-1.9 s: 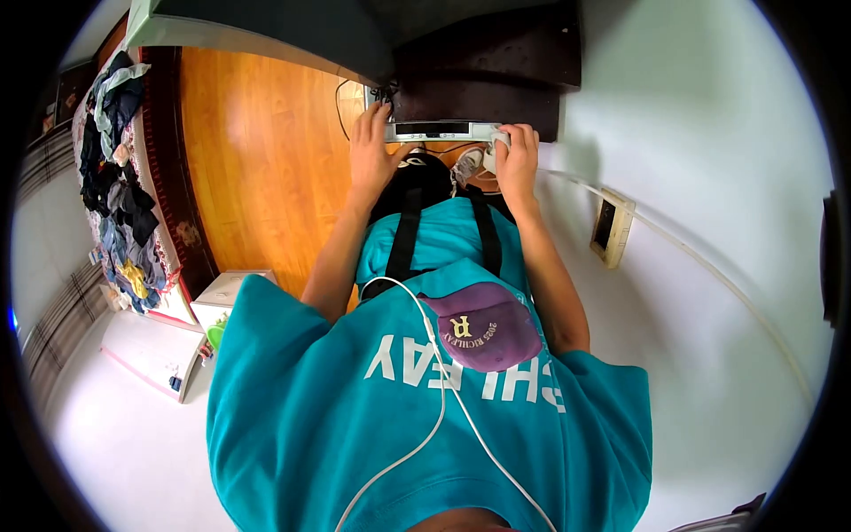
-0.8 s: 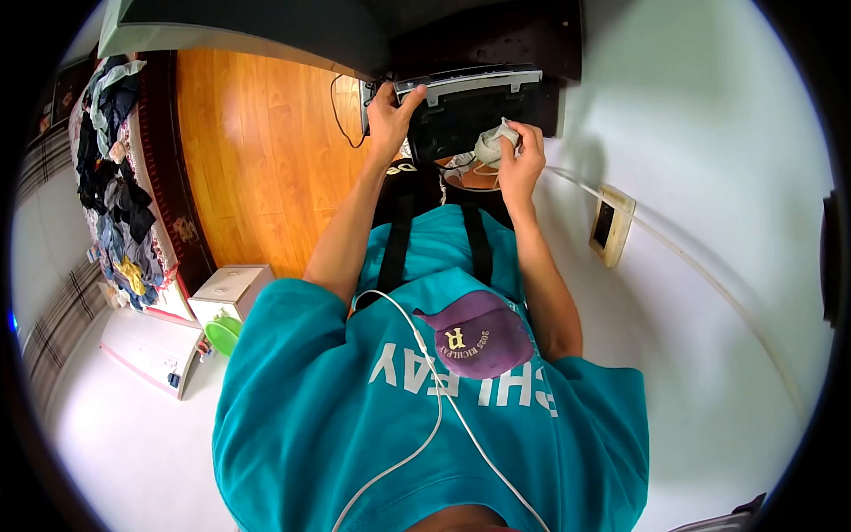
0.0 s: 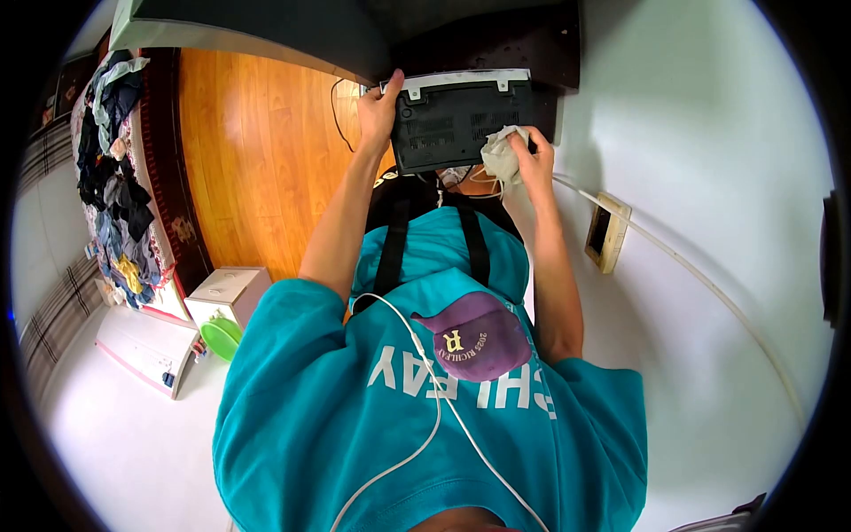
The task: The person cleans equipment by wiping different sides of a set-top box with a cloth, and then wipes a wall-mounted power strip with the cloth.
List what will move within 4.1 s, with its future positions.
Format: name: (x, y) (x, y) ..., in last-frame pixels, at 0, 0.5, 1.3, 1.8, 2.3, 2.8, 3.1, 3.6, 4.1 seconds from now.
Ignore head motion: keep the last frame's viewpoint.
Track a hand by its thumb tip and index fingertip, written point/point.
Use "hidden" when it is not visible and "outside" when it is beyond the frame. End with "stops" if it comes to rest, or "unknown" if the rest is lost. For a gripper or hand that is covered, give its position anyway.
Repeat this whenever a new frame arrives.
light gray cloth: (503, 154) (505, 148) (497, 158) (489, 144) (490, 136) (481, 124) (430, 125) (449, 129) (447, 146)
left hand: (400, 74)/(403, 93) (390, 94)/(396, 89) (406, 107)/(401, 103) (427, 137)/(397, 113) (431, 141)/(397, 114) (431, 164)/(430, 138) stops
right hand: (510, 134)/(508, 132) (513, 129)/(512, 132) (508, 140)/(505, 146) (496, 126)/(498, 130) (497, 124)/(505, 119) (482, 131)/(487, 117) (439, 135)/(433, 124) (467, 139)/(458, 125) (467, 156)/(452, 138)

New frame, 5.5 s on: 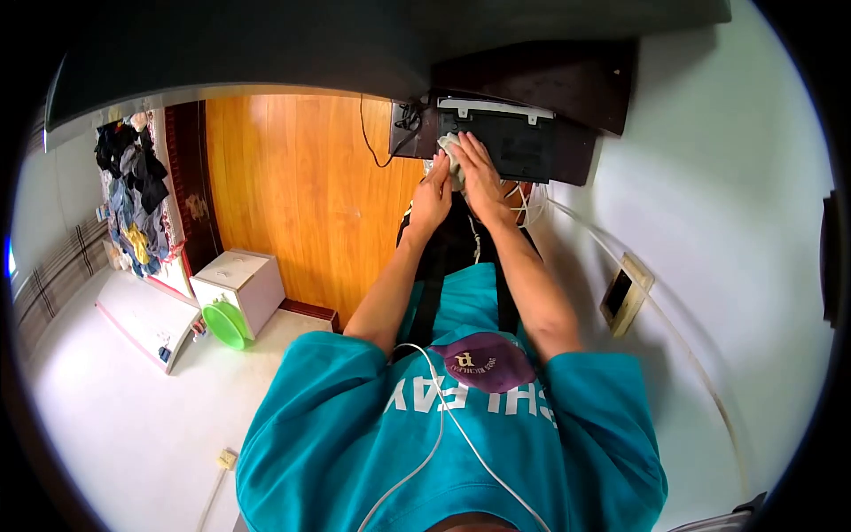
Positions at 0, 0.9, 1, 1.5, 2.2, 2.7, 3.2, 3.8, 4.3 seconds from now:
black and silver set-top box: (496, 140) (496, 149) (496, 149) (499, 150) (497, 153) (496, 160) stops
light gray cloth: (451, 153) (523, 174) (523, 173) (485, 151) (498, 132) (497, 136) (497, 140) stops
left hand: (447, 178)/(447, 157) (455, 172)/(437, 152) (456, 172)/(439, 148) (477, 177)/(477, 139) (482, 170)/(482, 132) (483, 180)/(480, 140) stops
right hand: (463, 164)/(455, 139) (531, 182)/(541, 163) (532, 181)/(542, 161) (493, 161)/(485, 140) (508, 142)/(507, 122) (510, 148)/(504, 123) (505, 148)/(503, 126) (515, 152)/(508, 125) (508, 151)/(505, 125)

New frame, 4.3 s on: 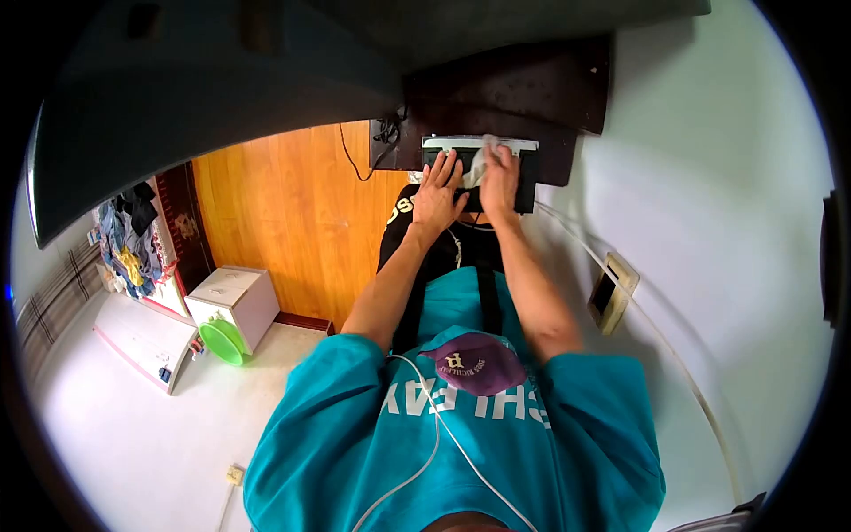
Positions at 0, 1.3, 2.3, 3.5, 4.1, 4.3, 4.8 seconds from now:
light gray cloth: (480, 161) (460, 148) (472, 160) (438, 171) (461, 183) (485, 188) (488, 200)
left hand: (464, 195)/(459, 162) (460, 196)/(457, 164) (452, 194)/(455, 163) (422, 204)/(429, 168) (442, 205)/(449, 175) (444, 206)/(448, 174) (450, 210)/(444, 167)
right hand: (489, 168)/(485, 143) (465, 164)/(457, 141) (481, 164)/(484, 139) (446, 172)/(439, 148) (474, 191)/(468, 162) (502, 196)/(496, 166) (503, 207)/(505, 187)

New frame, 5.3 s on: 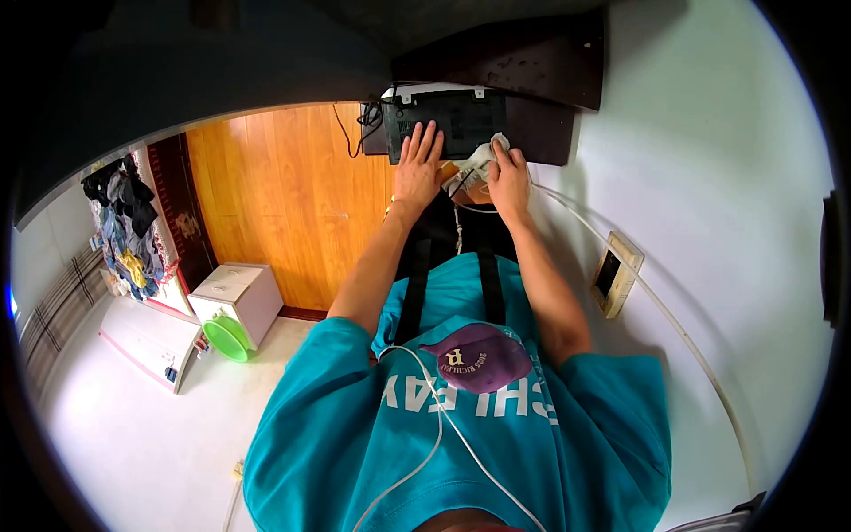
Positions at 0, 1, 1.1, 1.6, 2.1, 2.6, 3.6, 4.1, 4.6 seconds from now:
light gray cloth: (479, 162) (456, 162) (465, 164) (453, 153) (474, 147) (471, 168) (461, 158) (448, 145) (439, 157)
left hand: (439, 169)/(441, 130) (423, 188)/(430, 156) (422, 188)/(428, 154) (411, 184)/(415, 150) (414, 184)/(416, 151) (439, 170)/(446, 130) (439, 175)/(441, 132) (431, 175)/(439, 134) (419, 169)/(424, 131)
right hand: (493, 164)/(493, 143) (466, 167)/(458, 144) (476, 168)/(473, 145) (465, 153)/(461, 130) (492, 147)/(488, 123) (483, 173)/(480, 149) (481, 156)/(478, 130) (459, 144)/(453, 117) (453, 161)/(443, 130)

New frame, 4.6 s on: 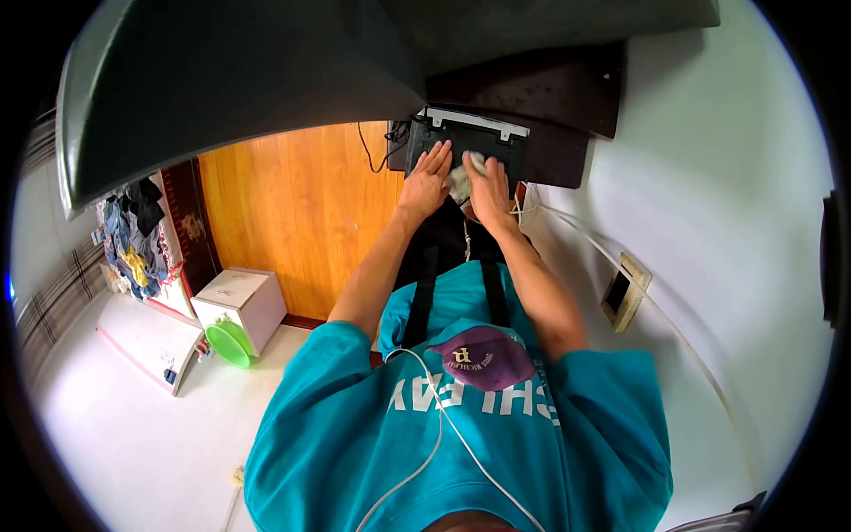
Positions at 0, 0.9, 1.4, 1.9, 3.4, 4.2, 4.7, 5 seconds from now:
light gray cloth: (464, 177) (488, 210) (585, 318) (617, 331) (625, 325) (643, 291) (641, 294) (637, 313)
left hand: (444, 187)/(451, 151) (473, 200)/(481, 177) (578, 328)/(593, 306) (618, 336)/(622, 325) (618, 324)/(634, 322) (625, 291)/(646, 288) (619, 294)/(643, 290) (619, 312)/(641, 311)
right hand: (477, 181)/(469, 151) (496, 220)/(501, 197) (572, 320)/(596, 313) (608, 341)/(624, 332) (610, 331)/(626, 331) (621, 303)/(643, 299) (621, 306)/(638, 305) (614, 321)/(637, 320)

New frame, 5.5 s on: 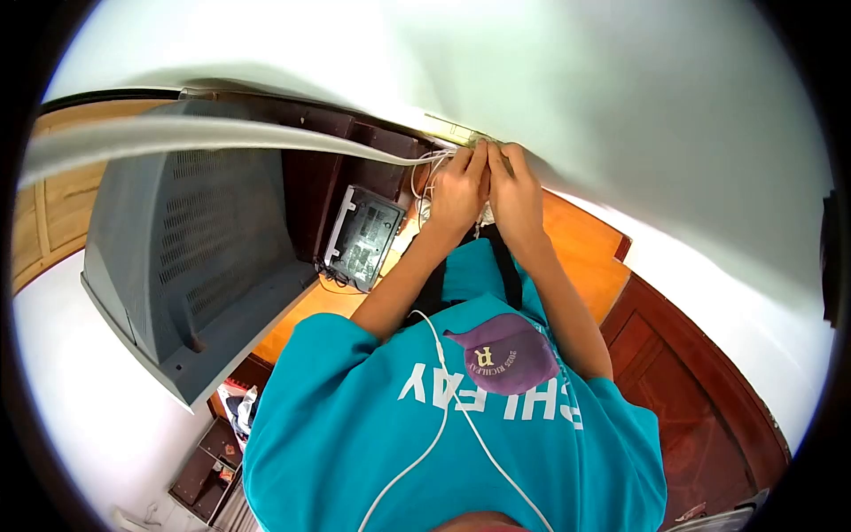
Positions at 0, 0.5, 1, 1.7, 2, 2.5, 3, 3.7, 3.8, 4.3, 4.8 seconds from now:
light gray cloth: (480, 141) (489, 145) (478, 140) (443, 130) (494, 145) (454, 129) (457, 134) (465, 134) (439, 126) (480, 152) (433, 149)
left hand: (485, 165)/(483, 139) (491, 170)/(494, 145) (477, 164)/(479, 141) (446, 155)/(445, 128) (495, 171)/(498, 146) (458, 154)/(459, 129) (457, 160)/(460, 132) (467, 161)/(470, 136) (439, 153)/(438, 127) (474, 164)/(472, 151) (433, 149)/(426, 144)
right hand: (492, 172)/(492, 145) (498, 172)/(497, 151) (488, 172)/(486, 147) (454, 159)/(452, 134) (502, 174)/(502, 149) (467, 159)/(465, 134) (470, 147)/(466, 156) (475, 162)/(474, 139) (447, 152)/(448, 130) (484, 167)/(483, 155) (441, 153)/(442, 148)

